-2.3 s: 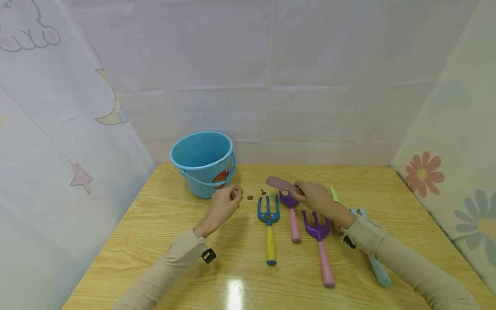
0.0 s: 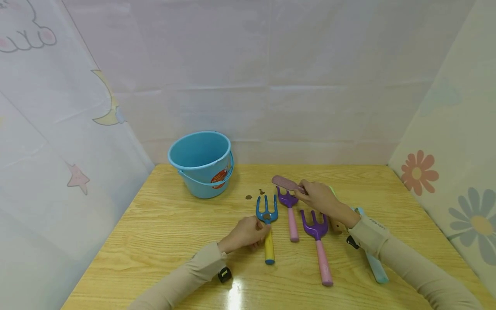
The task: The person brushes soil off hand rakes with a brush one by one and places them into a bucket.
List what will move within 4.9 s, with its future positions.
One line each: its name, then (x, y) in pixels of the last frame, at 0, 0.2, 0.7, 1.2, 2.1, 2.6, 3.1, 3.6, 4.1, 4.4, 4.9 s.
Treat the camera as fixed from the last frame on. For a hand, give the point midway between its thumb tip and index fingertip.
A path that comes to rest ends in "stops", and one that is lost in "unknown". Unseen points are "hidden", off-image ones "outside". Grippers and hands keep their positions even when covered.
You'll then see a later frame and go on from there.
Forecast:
mauve brush: (290, 185) (290, 185) (290, 185) (291, 185) (290, 186) (290, 186) (289, 187) (288, 187) (287, 189) (285, 192) (279, 201)
blue hand rake with yellow handle: (268, 228) (268, 228) (268, 228) (268, 228) (264, 227) (262, 226) (260, 225) (260, 224) (258, 222) stops
left hand: (272, 235) (272, 236) (273, 238) (272, 238) (268, 236) (268, 235) (267, 232) (266, 230) (264, 227) (265, 225) (265, 222)
right hand: (303, 194) (303, 193) (303, 193) (303, 193) (304, 193) (304, 193) (302, 194) (302, 195) (303, 198) (301, 201) (293, 208)

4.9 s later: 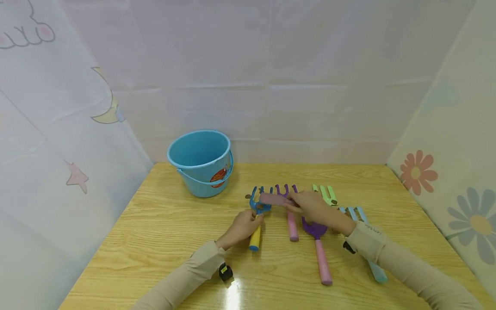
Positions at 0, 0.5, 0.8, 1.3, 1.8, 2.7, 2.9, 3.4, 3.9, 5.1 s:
mauve brush: (278, 201) (280, 198) (276, 205) (276, 200) (282, 193) (278, 198) (280, 197) (284, 192) (286, 189) (290, 189)
blue hand rake with yellow handle: (258, 218) (258, 217) (259, 216) (257, 216) (257, 215) (258, 215) (258, 216) (257, 215) (256, 214) (246, 186)
left hand: (264, 221) (264, 220) (265, 220) (264, 218) (263, 218) (264, 218) (264, 218) (263, 218) (262, 217) (251, 190)
right hand: (293, 207) (291, 204) (291, 210) (289, 204) (293, 201) (291, 203) (292, 202) (295, 198) (298, 195) (303, 196)

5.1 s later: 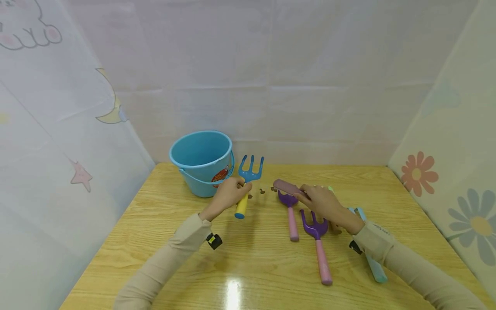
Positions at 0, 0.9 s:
blue hand rake with yellow handle: (246, 186) (232, 159)
left hand: (252, 190) (240, 166)

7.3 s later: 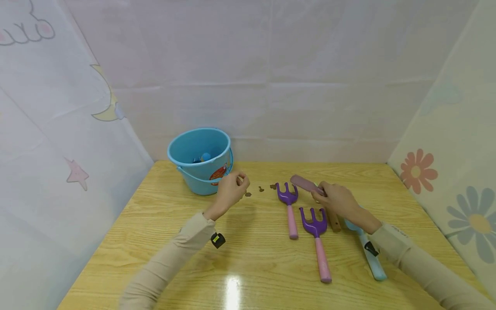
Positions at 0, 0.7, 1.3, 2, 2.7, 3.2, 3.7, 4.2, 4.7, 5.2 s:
small purple hand rake with pink handle: (290, 210) (290, 210) (290, 210) (290, 210) (290, 210) (289, 210) (288, 208) (286, 207) (281, 206) (276, 206)
left hand: (253, 179) (269, 200) (280, 208) (293, 213) (297, 217) (295, 218) (294, 214) (293, 213) (290, 209) (285, 211)

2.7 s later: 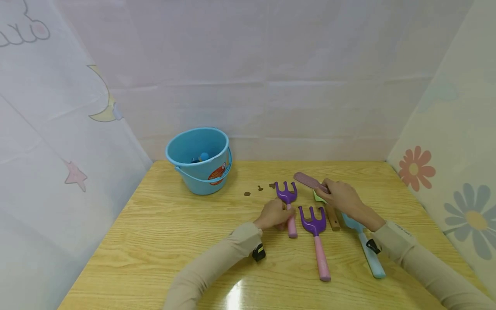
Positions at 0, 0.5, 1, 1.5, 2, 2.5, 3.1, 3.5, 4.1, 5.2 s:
mauve brush: (311, 182) (311, 182) (311, 182) (310, 181) (307, 183) (300, 188) (300, 185) (301, 184) (303, 179) (294, 189)
small purple hand rake with pink handle: (289, 209) (288, 209) (287, 207) (285, 206) (280, 205) (275, 205) (274, 206) (274, 206) (268, 199) (268, 197)
left hand: (296, 216) (294, 217) (293, 213) (292, 211) (289, 208) (284, 210) (283, 211) (282, 211) (278, 204) (280, 202)
right hand: (327, 193) (327, 194) (327, 194) (327, 194) (323, 194) (315, 197) (314, 194) (315, 194) (318, 189) (307, 195)

